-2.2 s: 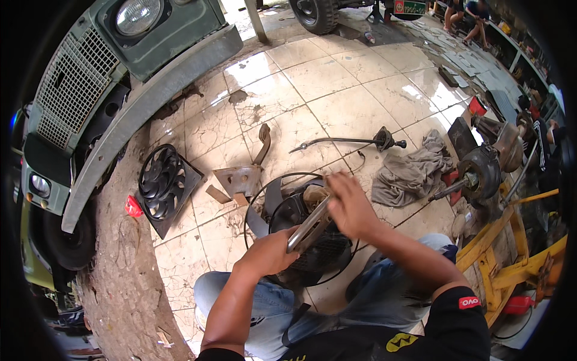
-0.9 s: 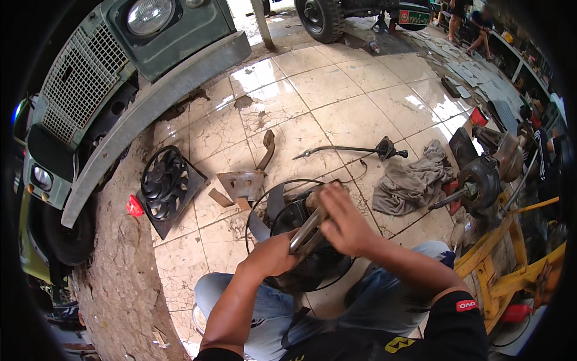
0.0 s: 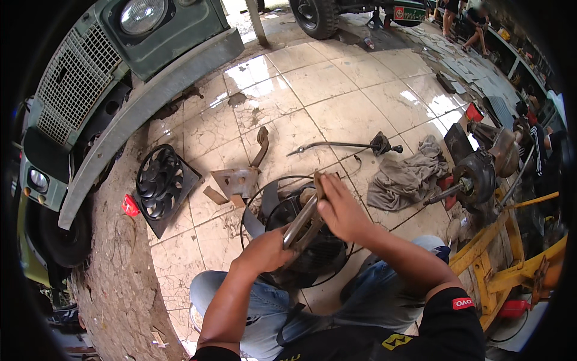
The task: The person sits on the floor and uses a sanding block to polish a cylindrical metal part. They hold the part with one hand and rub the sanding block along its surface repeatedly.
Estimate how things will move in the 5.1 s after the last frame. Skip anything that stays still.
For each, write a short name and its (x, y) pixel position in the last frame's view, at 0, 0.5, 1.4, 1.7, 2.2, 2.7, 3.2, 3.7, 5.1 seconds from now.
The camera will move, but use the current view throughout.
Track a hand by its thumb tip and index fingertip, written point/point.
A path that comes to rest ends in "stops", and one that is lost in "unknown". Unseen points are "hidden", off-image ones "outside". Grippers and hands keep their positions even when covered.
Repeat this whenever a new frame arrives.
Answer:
brown sanding pad: (320, 187) (303, 205) (304, 206) (311, 201) (329, 180) (312, 202) (326, 178) (306, 205) (316, 188)
right hand: (313, 217)/(317, 183) (305, 235)/(304, 198) (311, 234)/(304, 205) (317, 221)/(313, 195) (328, 199)/(325, 179) (321, 216)/(315, 191) (323, 201)/(320, 177) (316, 222)/(307, 198) (319, 217)/(314, 190)

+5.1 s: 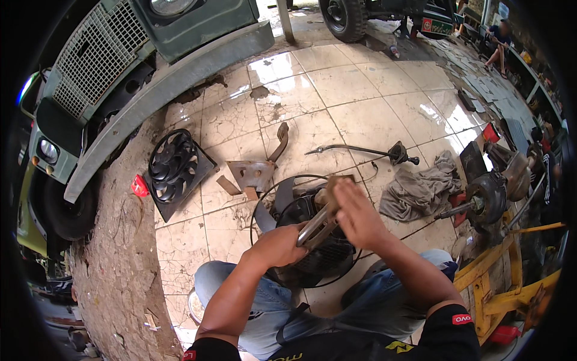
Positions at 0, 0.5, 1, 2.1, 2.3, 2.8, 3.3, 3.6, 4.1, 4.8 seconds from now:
brown sanding pad: (337, 189) (324, 205) (352, 183) (341, 188) (342, 186) (334, 197) (350, 185) (346, 181) (321, 211) (345, 184)
right hand: (336, 218)/(335, 191) (332, 227)/(329, 200) (346, 201)/(345, 182) (345, 205)/(341, 186) (348, 202)/(344, 183) (340, 214)/(334, 192) (351, 201)/(348, 182) (351, 193)/(352, 176) (332, 227)/(327, 199) (343, 197)/(342, 180)

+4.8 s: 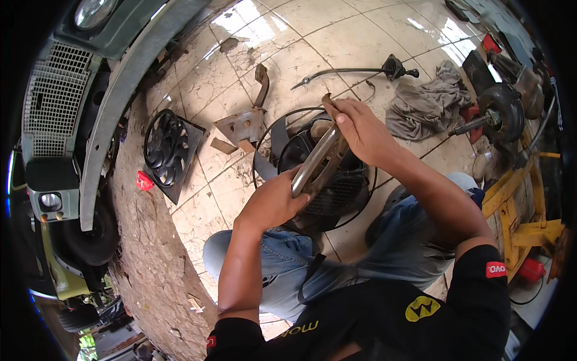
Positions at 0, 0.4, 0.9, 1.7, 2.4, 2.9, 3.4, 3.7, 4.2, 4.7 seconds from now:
brown sanding pad: (331, 108) (310, 131) (318, 119) (319, 115) (305, 142) (322, 107) (306, 140) (310, 136) (334, 102) (306, 137)
left hand: (310, 199)/(303, 177) (303, 198)/(299, 178) (306, 199)/(299, 177) (305, 199)/(302, 174) (309, 197)/(307, 174) (313, 194)/(309, 168) (308, 195)/(306, 170) (314, 195)/(312, 169) (310, 194)/(309, 167) (308, 196)/(305, 172)
right hand: (331, 124)/(327, 104) (321, 153)/(313, 122) (325, 147)/(319, 116) (326, 142)/(319, 115) (321, 165)/(307, 136) (330, 141)/(324, 111) (324, 160)/(314, 129) (326, 157)/(318, 124) (331, 135)/(329, 104) (321, 165)/(309, 131)

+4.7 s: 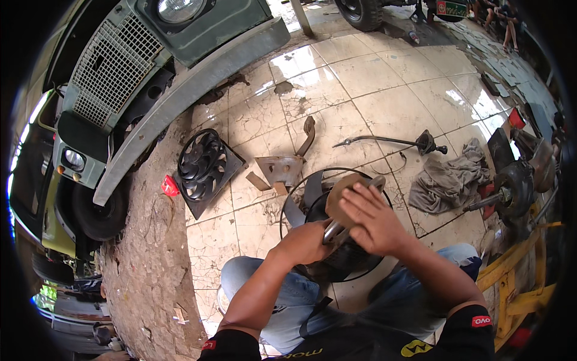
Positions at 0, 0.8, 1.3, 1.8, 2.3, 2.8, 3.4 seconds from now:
brown sanding pad: (346, 198) (369, 171) (342, 194) (374, 170) (347, 188) (372, 176) (377, 177)
right hand: (353, 224)/(350, 193) (360, 206)/(361, 176) (345, 228)/(348, 191) (360, 202)/(366, 171) (346, 226)/(347, 190) (356, 209)/(362, 176) (362, 206)/(366, 175)

